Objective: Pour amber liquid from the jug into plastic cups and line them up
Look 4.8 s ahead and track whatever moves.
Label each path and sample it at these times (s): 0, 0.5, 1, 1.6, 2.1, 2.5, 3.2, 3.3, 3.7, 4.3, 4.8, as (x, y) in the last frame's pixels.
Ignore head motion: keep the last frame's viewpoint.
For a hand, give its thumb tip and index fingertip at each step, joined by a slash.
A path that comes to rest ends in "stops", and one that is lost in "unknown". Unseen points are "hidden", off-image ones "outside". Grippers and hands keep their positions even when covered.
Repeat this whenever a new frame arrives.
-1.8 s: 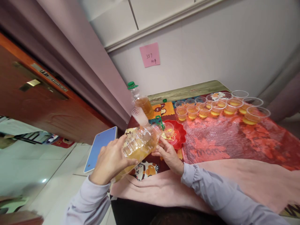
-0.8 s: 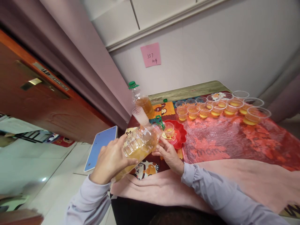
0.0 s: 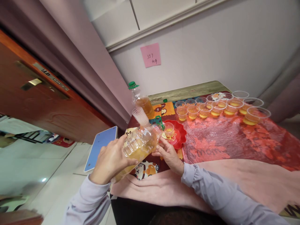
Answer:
open clear jug with green handle: (140, 144) (140, 144) (140, 144) (139, 140) (130, 136) (131, 135) (132, 135) (130, 134) stops
clear plastic cup: (169, 131) (169, 131) (169, 131) (169, 131) (169, 131) (169, 131) (166, 131) (165, 131) (194, 120) (235, 116) (234, 118)
left hand: (134, 158)/(128, 137) (134, 158)/(128, 136) (134, 158)/(128, 136) (139, 153)/(128, 134) (141, 143)/(125, 139) (143, 144)/(124, 139) stops
right hand: (155, 146)/(153, 136) (155, 146)/(153, 137) (155, 146)/(153, 137) (159, 144)/(160, 130) (147, 174)/(147, 175) (152, 152)/(152, 154) (165, 134)/(168, 124) (163, 134)/(166, 125) (189, 121)/(196, 114) (229, 114)/(239, 107) (246, 117)/(264, 108)

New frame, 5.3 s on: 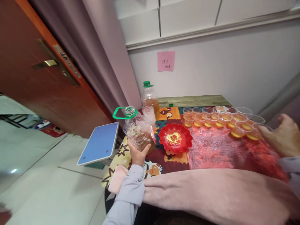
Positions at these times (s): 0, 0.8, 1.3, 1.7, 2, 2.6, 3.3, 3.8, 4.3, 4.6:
open clear jug with green handle: (138, 131) (140, 131) (140, 131) (140, 131) (140, 131) (138, 131) (140, 131) (141, 131) (146, 138) (148, 137)
clear plastic cup: hidden hidden (149, 113) (147, 98) (174, 127) (175, 134) stops
left hand: (149, 144)/(131, 135) (150, 145)/(131, 136) (150, 145)/(131, 136) (150, 145)/(131, 136) (150, 144)/(131, 135) (150, 143)/(131, 135) (150, 143)/(131, 135) (148, 144)/(134, 132) (141, 153)/(136, 132) (142, 152)/(139, 132)
right hand: (252, 121)/(274, 112) (149, 113)/(150, 117) (150, 113)/(152, 115) (151, 101)/(152, 101) (177, 129)/(177, 130) (179, 135)/(176, 131) (171, 134)/(179, 119) (154, 147)/(157, 135) (156, 149)/(155, 137) (159, 144)/(159, 133)

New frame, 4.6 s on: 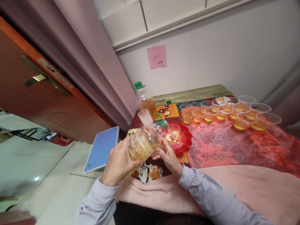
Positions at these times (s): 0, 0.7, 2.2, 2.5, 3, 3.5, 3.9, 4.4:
right hand: (155, 148)/(156, 135) (159, 144)/(157, 134) (162, 143)/(156, 136) stops

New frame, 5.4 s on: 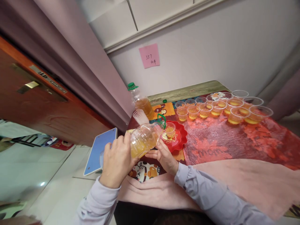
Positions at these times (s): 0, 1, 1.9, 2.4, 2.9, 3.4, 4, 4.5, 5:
open clear jug with green handle: (142, 141) (126, 140) (128, 136) (125, 136) (125, 135) (124, 136) (128, 137) stops
clear plastic cup: (170, 130) (170, 130) (170, 130) (174, 123) (218, 115) (219, 116) stops
left hand: (133, 154)/(130, 136) (137, 146)/(121, 142) (140, 146)/(122, 142) stops
right hand: (155, 142)/(151, 136) (141, 177)/(142, 171) (167, 134)/(172, 122) (170, 128)/(176, 119) (213, 116)/(222, 110) (216, 115)/(224, 106) (142, 117)/(140, 116) stops

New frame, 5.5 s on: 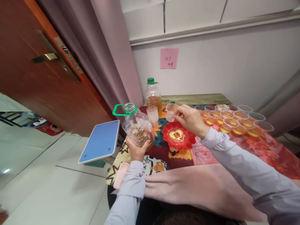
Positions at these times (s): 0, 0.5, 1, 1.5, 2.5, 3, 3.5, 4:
open clear jug with green handle: (138, 128) (137, 128) (137, 127) (148, 140) (153, 137) (153, 135) stops
clear plastic cup: (171, 112) (177, 131) stops
left hand: (149, 140)/(130, 133) (148, 139)/(130, 132) (147, 137)/(131, 130) (148, 154)/(137, 131) (148, 152)/(145, 127) (148, 152)/(146, 124) (148, 147)/(146, 122) (149, 146)/(148, 121)
right hand: (173, 115)/(175, 115) (180, 134)/(179, 128) (160, 146)/(158, 151) (162, 150)/(160, 134) (169, 139)/(157, 138) (171, 137)/(157, 138) stops

